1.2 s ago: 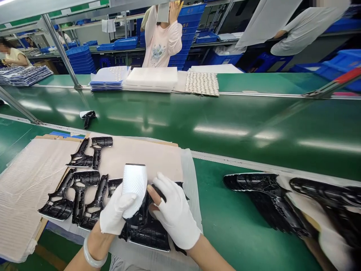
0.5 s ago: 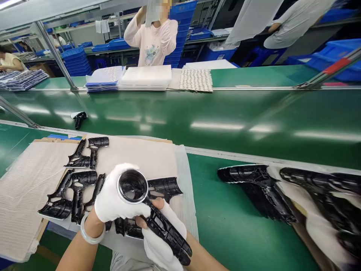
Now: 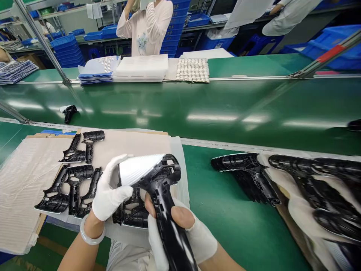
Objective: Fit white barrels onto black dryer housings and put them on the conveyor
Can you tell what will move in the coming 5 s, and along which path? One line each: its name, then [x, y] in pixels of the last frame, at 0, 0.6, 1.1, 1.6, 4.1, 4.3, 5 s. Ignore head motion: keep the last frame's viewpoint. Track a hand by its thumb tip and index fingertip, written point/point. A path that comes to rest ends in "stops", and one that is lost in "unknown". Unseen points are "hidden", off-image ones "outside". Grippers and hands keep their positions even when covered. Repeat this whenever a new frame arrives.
white and black dryer housing: [155, 184] [150, 189] [170, 199] [166, 200] [167, 105] [150, 111] [150, 111]
black dryer shell half with white barrel: [73, 152] [73, 152] [73, 152] [73, 152] [73, 152] [71, 149] [30, 169]
black dryer shell half with white barrel: [92, 141] [92, 141] [92, 141] [92, 141] [92, 141] [92, 141] [108, 156]
left hand: [133, 187]/[126, 156] [148, 195]/[127, 161] [151, 204]/[124, 161] [153, 209]/[125, 160] [67, 163]/[74, 161] [66, 162]/[70, 160] [38, 177]/[31, 170]
right hand: [171, 205]/[153, 214] [135, 221]/[137, 216] unknown

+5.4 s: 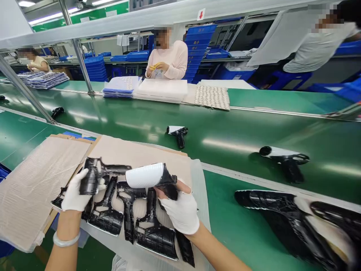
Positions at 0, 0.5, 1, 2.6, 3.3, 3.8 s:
black dryer shell half with white barrel: [97, 175] [137, 192] [156, 207] [177, 202] stops
black dryer shell half with white barrel: [151, 178] [145, 197] [167, 216] [179, 211] [182, 213] [178, 212]
left hand: [94, 170]/[98, 170] [133, 179]/[143, 176] [175, 226]/[162, 188] [159, 212]/[153, 181] [148, 194]/[151, 181] [178, 225]/[149, 179]
right hand: [161, 185]/[162, 181] [160, 197]/[155, 182] [160, 203]/[158, 242] [160, 247]/[167, 242] unknown

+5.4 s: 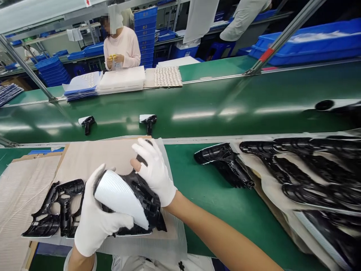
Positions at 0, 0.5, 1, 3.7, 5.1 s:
black dryer shell half with white barrel: [124, 199] [108, 195] [116, 189] [77, 130] [77, 130]
black dryer shell half with white barrel: [124, 199] [108, 195] [119, 189] [77, 130] [77, 130]
white and black dryer housing: hidden hidden hidden [115, 192] [125, 196]
left hand: [135, 218]/[103, 167] [129, 209]/[105, 169] [99, 168]/[111, 173] [107, 227]/[106, 171] [118, 206]/[99, 175]

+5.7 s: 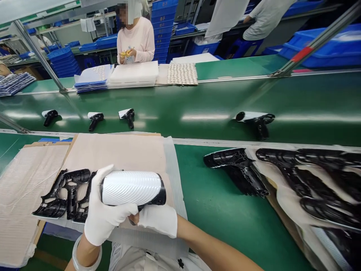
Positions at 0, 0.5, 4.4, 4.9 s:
white and black dryer housing: [133, 189] [136, 193] [162, 119] [162, 119]
left hand: [135, 201]/[112, 167] [145, 210]/[116, 166] unknown

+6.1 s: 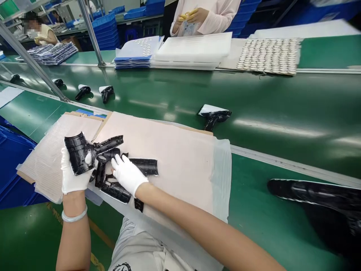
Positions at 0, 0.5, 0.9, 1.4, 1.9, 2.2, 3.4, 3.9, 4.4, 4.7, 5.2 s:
black dryer shell half with white barrel: [86, 151] [114, 164] [145, 180] [154, 179] [177, 169] [169, 195] [187, 190] [186, 187] [188, 191] [177, 193] [179, 196]
black dryer shell half with white barrel: [116, 188] [165, 162] [159, 179] [161, 180] [182, 175] [177, 202] [195, 199] [196, 199] [200, 206] [182, 200] [186, 199]
right hand: [117, 174]/[116, 173] [166, 175]/[164, 179] [180, 181]/[163, 167] [175, 176]/[177, 192] [171, 189]/[161, 182] [173, 183]/[163, 206] [172, 232]/[171, 222] unknown

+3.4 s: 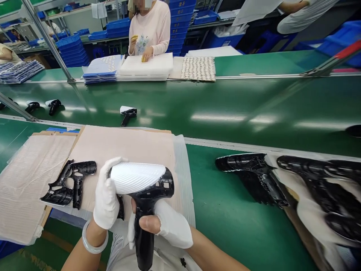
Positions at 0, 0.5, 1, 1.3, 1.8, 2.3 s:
black dryer shell half with white barrel: [143, 183] [141, 181] [142, 183] [140, 188] [143, 191] [142, 191]
left hand: [112, 177]/[118, 160] [148, 205]/[121, 160] [150, 211]/[124, 160] [148, 210]/[124, 160] [153, 217]/[126, 159] [117, 174]/[123, 159]

